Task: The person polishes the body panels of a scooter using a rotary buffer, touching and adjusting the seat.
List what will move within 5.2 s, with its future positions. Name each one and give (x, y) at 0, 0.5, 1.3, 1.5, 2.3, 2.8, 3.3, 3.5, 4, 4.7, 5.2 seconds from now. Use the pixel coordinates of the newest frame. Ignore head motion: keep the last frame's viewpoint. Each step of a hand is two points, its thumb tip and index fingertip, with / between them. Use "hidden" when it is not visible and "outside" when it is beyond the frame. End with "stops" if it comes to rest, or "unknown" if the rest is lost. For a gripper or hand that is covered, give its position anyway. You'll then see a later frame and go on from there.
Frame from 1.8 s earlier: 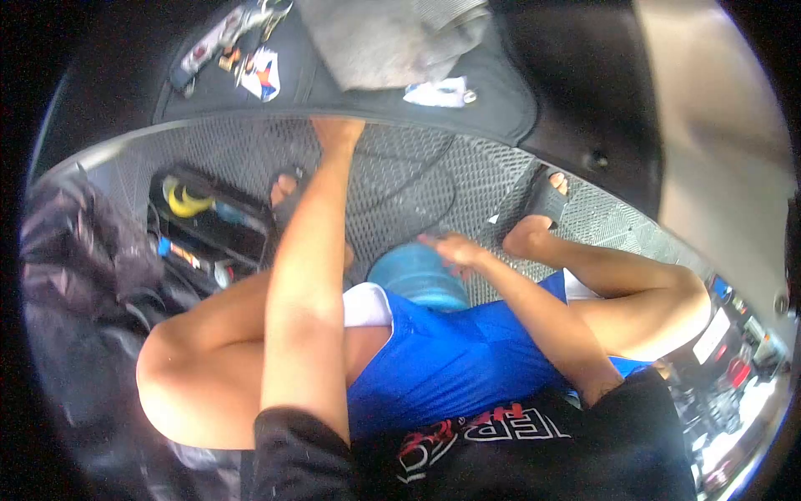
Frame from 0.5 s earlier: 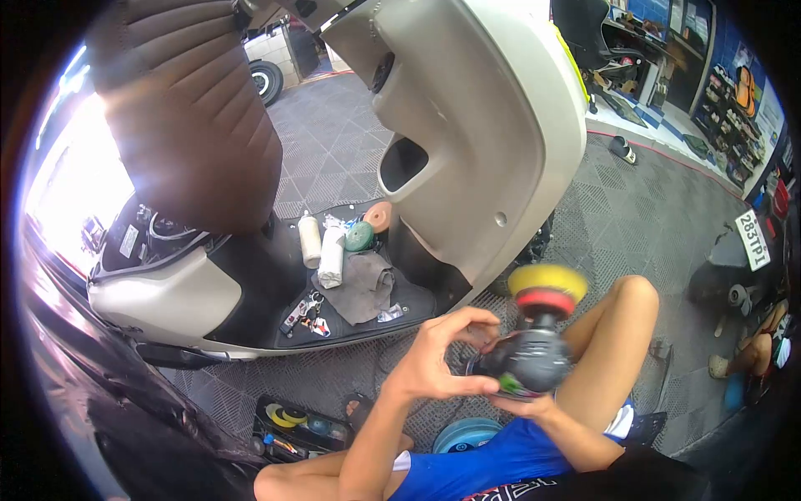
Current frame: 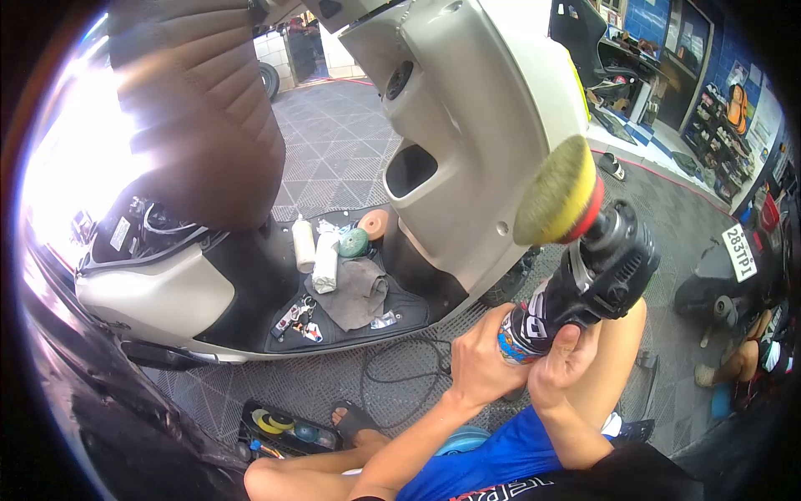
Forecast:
sticker-covered rotary buffer with yellow pad: (586, 273) (510, 245) (441, 198) (473, 234) (477, 297) (480, 302) (455, 297) (465, 275) (468, 297) (434, 265) (529, 242)
left hand: (539, 346)/(513, 307) (495, 350)/(490, 282) (401, 261)/(429, 231) (437, 308)/(458, 278) (455, 346)/(471, 317) (451, 347)/(466, 318) (440, 344)/(457, 322) (433, 334)/(448, 315) (470, 347)/(494, 332) (426, 334)/(456, 315) (479, 306)/(516, 285)
right hand: (572, 331)/(575, 281) (513, 322)/(492, 244) (468, 284)/(478, 166) (472, 317)/(491, 202) (461, 353)/(459, 294) (459, 357)/(456, 301) (442, 345)/(442, 286) (437, 348)/(455, 281) (437, 343)/(442, 292) (392, 331)/(408, 269) (499, 315)/(495, 251)

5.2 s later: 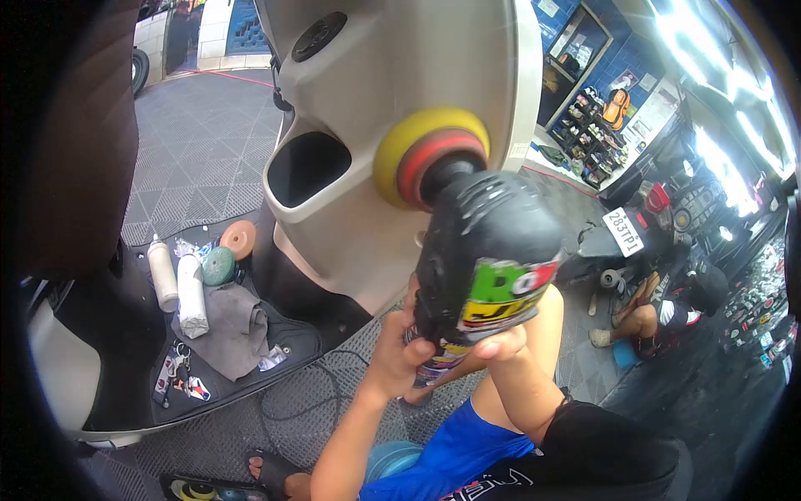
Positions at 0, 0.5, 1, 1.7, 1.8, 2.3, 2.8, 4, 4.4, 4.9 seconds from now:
sticker-covered rotary buffer with yellow pad: (476, 257) (436, 313) (369, 368) (383, 354) (382, 354) (403, 303) (369, 320) (214, 299) (229, 297) (234, 272)
left hand: (430, 345)/(446, 305) (401, 384)/(416, 352) (333, 411)/(416, 412) (351, 403)/(443, 409) (354, 404)/(422, 398) (368, 376)/(362, 345) (336, 374)/(356, 329) unknown
right hand: (464, 353)/(432, 271) (414, 392)/(403, 324) (356, 414)/(355, 362) (388, 408)/(372, 370) (385, 406)/(364, 365) (421, 383)/(341, 311) (367, 387)/(328, 320) (193, 336)/(209, 293) (186, 345)/(200, 303) (184, 333)/(211, 282)

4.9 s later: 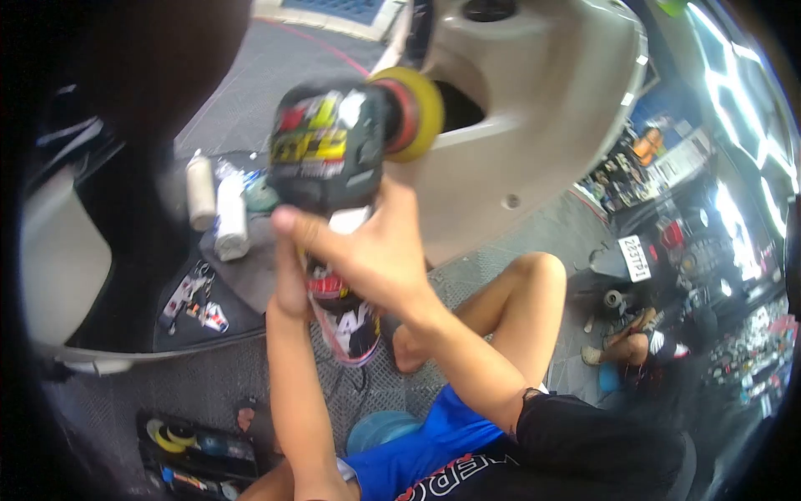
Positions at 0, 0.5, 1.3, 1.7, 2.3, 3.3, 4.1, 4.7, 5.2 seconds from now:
sticker-covered rotary buffer with yellow pad: (338, 182) (434, 243) (326, 207) (328, 210) (358, 267) (543, 200) (475, 193) (463, 167) (484, 205)
left hand: (266, 217)/(322, 190) (377, 295)/(410, 260) (292, 237)/(353, 208) (287, 234)/(352, 206) (323, 276)/(377, 253) (542, 245)/(493, 192) (484, 240)/(431, 237) (453, 254)/(414, 221) (489, 257)/(440, 234)
right hand: (284, 223)/(317, 182) (429, 316)/(412, 246) (291, 241)/(319, 205) (299, 250)/(324, 212) (333, 298)/(353, 266) (536, 296)/(482, 226) (520, 281)/(484, 173) (538, 246)/(486, 133) (525, 294)/(489, 183)

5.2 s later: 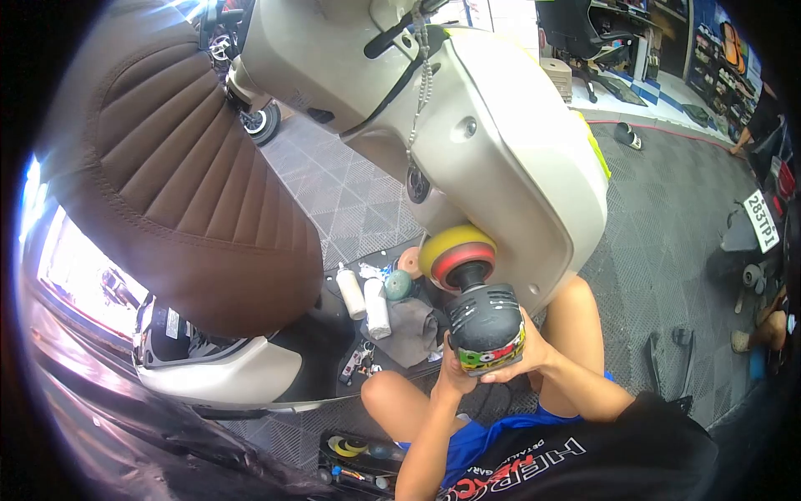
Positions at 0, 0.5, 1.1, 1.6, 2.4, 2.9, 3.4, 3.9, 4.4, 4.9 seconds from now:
sticker-covered rotary buffer with yellow pad: (482, 319) (529, 322) (529, 322) (431, 299) (374, 161) (397, 190) (513, 290) (485, 277) (419, 264) (388, 241)
silver beaded chain: (421, 94) (421, 94) (511, 77) (460, 68) stops
left hand: (474, 361)/(483, 324) (385, 257)/(414, 231) (516, 51)/(485, 82) (459, 460)/(451, 372) (209, 318)/(410, 333) (284, 394)/(453, 353) (521, 412)/(525, 349) (439, 379)/(494, 312) (372, 344)/(403, 281) (367, 316)/(363, 294)
right hand: (483, 388)/(466, 318) (527, 393)/(500, 324) (525, 393)/(501, 325) (433, 411)/(407, 312) (399, 4)/(318, 102) (426, 65)/(331, 161) (517, 396)/(482, 321) (448, 377)/(446, 289) (384, 349)/(368, 291) (371, 301)/(346, 236)

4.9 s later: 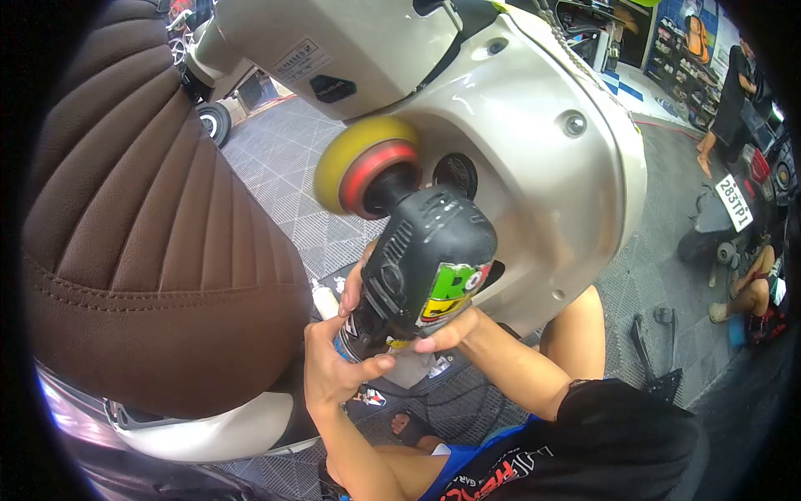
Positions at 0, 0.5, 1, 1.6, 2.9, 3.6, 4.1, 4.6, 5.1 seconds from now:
sticker-covered rotary buffer with yellow pad: (413, 263) (432, 257) (452, 294) (475, 324) (452, 331) (425, 331) (393, 316) (435, 327) (479, 339)
left hand: (397, 359)/(373, 326) (390, 352)/(377, 315) (396, 394)/(366, 323) (411, 419)/(390, 348) (381, 409)/(455, 365) (392, 405)/(445, 364) (379, 384)/(429, 344) (412, 401)/(448, 355) (446, 407)/(430, 359)
right hand: (420, 349)/(361, 262) (412, 348)/(372, 254) (420, 405)/(395, 367) (433, 426)/(402, 390) (416, 431)/(406, 321) (409, 416)/(409, 304) (374, 369)/(382, 287) (427, 411)/(419, 314) (459, 416)/(444, 369)

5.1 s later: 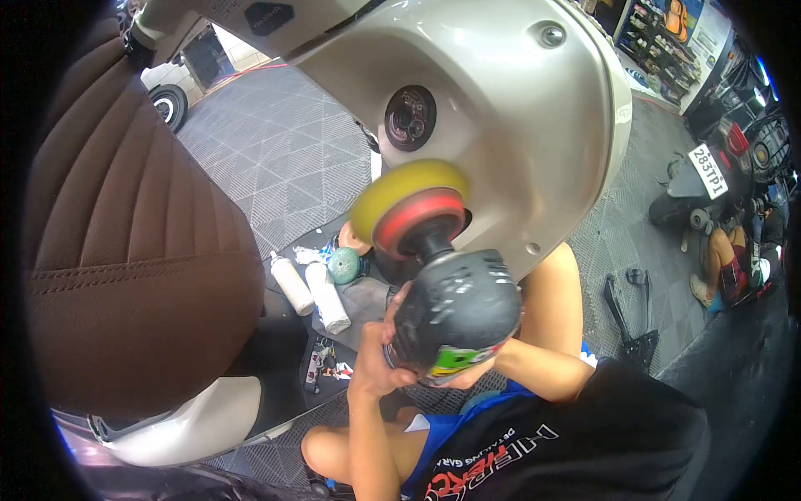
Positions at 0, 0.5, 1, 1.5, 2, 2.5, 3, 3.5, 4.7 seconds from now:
sticker-covered rotary buffer with yellow pad: (448, 301) (490, 323) (403, 323) (391, 319) (419, 327) (380, 304) (422, 330) (440, 331) (474, 317)
left hand: (417, 378)/(396, 326) (454, 389)/(439, 366) (384, 387)/(428, 348) (370, 360)/(407, 319) (396, 347)/(432, 316) (352, 321)/(395, 290) (399, 348)/(430, 316) (430, 383)/(463, 337) (489, 364)/(477, 328)
right hand: (433, 388)/(410, 336) (470, 395)/(434, 323) (382, 393)/(372, 334) (379, 367)/(382, 312) (400, 354)/(412, 319) (356, 334)/(370, 292) (405, 364)/(411, 321) (450, 386)/(434, 336) (494, 365)/(459, 317)

